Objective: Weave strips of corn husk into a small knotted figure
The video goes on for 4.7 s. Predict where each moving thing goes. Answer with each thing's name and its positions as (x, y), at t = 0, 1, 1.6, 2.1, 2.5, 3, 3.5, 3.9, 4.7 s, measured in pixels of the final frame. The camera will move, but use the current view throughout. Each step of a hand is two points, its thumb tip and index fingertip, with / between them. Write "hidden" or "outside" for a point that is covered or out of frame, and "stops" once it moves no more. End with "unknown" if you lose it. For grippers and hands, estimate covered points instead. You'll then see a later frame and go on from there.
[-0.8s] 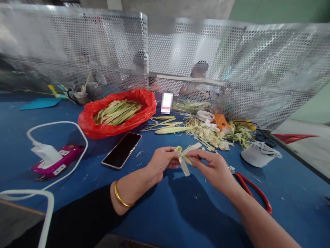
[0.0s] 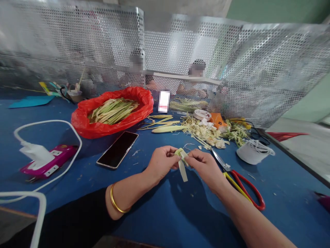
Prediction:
pale green woven corn husk knot: (181, 155) (179, 155) (175, 152) (179, 155) stops
left hand: (182, 158)/(183, 154) (182, 157)/(182, 154) (181, 150)/(178, 151) (182, 157)/(181, 155) (184, 156)/(183, 155) (181, 157)/(182, 153) (180, 158)/(184, 156) (179, 159)/(179, 156) (179, 161)/(188, 153)
right hand: (186, 157)/(192, 167) (185, 156)/(182, 161) (179, 163)/(172, 156) (189, 153)/(184, 145) (185, 153)/(183, 154) (184, 155)/(182, 160) (184, 155)/(183, 159) (184, 155)/(186, 152) (187, 157)/(184, 150)

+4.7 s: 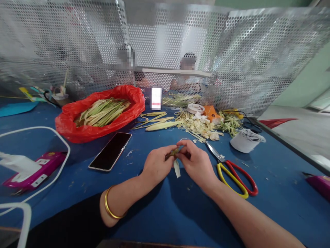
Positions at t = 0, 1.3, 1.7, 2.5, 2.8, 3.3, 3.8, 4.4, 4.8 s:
pale green woven corn husk knot: (175, 152) (186, 172) (188, 168) (176, 156) (175, 156) (171, 149) (171, 143) (166, 142) (167, 147)
left hand: (174, 157)/(182, 148) (182, 175)/(186, 182) (192, 172)/(187, 176) (186, 158)/(186, 160) (186, 159)/(183, 163) (177, 147)/(179, 150) (179, 146)/(178, 140) (172, 142)/(172, 139) (178, 147)/(174, 148)
right hand: (180, 153)/(177, 146) (183, 145)/(185, 151) (188, 139)/(187, 146) (184, 142)/(182, 147) (182, 148)/(183, 153) (196, 139)/(193, 135) (172, 157)/(173, 166) (174, 159)/(174, 167) (176, 153)/(176, 163)

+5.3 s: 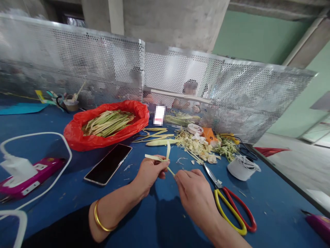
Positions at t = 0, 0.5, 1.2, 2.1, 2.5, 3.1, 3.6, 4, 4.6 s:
pale green woven corn husk knot: (167, 163) (175, 173) (178, 181) (179, 186) (178, 189) (178, 190) (172, 163) (173, 166) (172, 166)
left hand: (172, 161)/(169, 161) (179, 165)/(178, 177) (182, 182)/(181, 187) (183, 197)/(169, 200) (184, 184)/(177, 195) (187, 188)/(183, 195) (176, 165)/(174, 160) (177, 167)/(174, 162) (174, 166)/(173, 162)
right hand: (179, 176)/(178, 188) (185, 159)/(180, 167) unknown

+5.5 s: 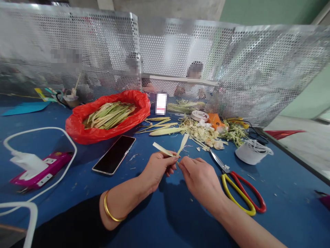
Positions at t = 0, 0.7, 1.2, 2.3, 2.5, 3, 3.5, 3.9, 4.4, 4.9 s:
pale green woven corn husk knot: (176, 158) (182, 164) (180, 171) (180, 160) (178, 158) (183, 163) (180, 157) (184, 156) (182, 163) (184, 174)
left hand: (180, 156)/(179, 157) (187, 162)/(185, 169) (186, 172)/(178, 182) (184, 154)/(184, 160) (181, 151)/(181, 157) (187, 160)/(188, 166) (183, 159)/(184, 157) (169, 140)/(186, 153) (185, 159)/(185, 165) (190, 179)/(192, 187)
right hand: (182, 162)/(184, 173) (183, 154)/(186, 163) (179, 162)/(178, 166) (186, 161)/(185, 168) (186, 159)/(187, 168) (186, 155)/(184, 158) (193, 149)/(189, 148) (192, 154)/(188, 159) (188, 159)/(184, 162) (181, 164)/(187, 174)

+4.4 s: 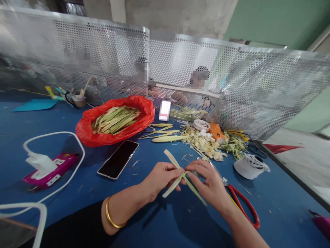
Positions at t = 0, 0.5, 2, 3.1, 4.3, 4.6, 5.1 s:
pale green woven corn husk knot: (183, 174) (184, 185) (179, 170) (177, 163) (185, 171) (185, 171) (180, 167)
left hand: (187, 170)/(186, 176) (190, 190)/(192, 198) (186, 172)/(185, 169) (177, 162)/(177, 159) (191, 173)/(192, 175) (191, 175)/(188, 175) (185, 167)/(182, 168)
right hand: (189, 171)/(185, 173) (183, 174)/(187, 185) (183, 180)/(174, 175) (183, 176)/(182, 171) (190, 168)/(190, 176) (188, 168)/(190, 177) (187, 169)/(185, 169)

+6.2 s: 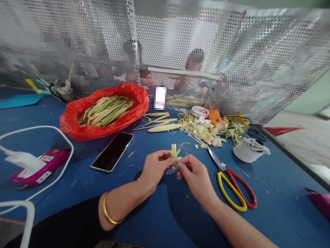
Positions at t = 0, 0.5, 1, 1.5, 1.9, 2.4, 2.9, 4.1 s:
pale green woven corn husk knot: (175, 156) (182, 163) (173, 157) (176, 161) (177, 162) (177, 164) (176, 163) (180, 170)
left hand: (179, 159)/(177, 156) (183, 164)/(182, 161) (174, 153)/(169, 151) (177, 157)/(171, 155) (177, 160)/(171, 157) (178, 161)/(172, 158) (176, 160)/(171, 157) (178, 167)/(177, 165)
right hand: (177, 162)/(179, 168) (182, 157)/(187, 164) (181, 158)/(181, 155) (180, 159)/(175, 159) (183, 156)/(182, 164) (176, 163)/(181, 168) (178, 160)/(182, 167) (181, 167)/(184, 172)

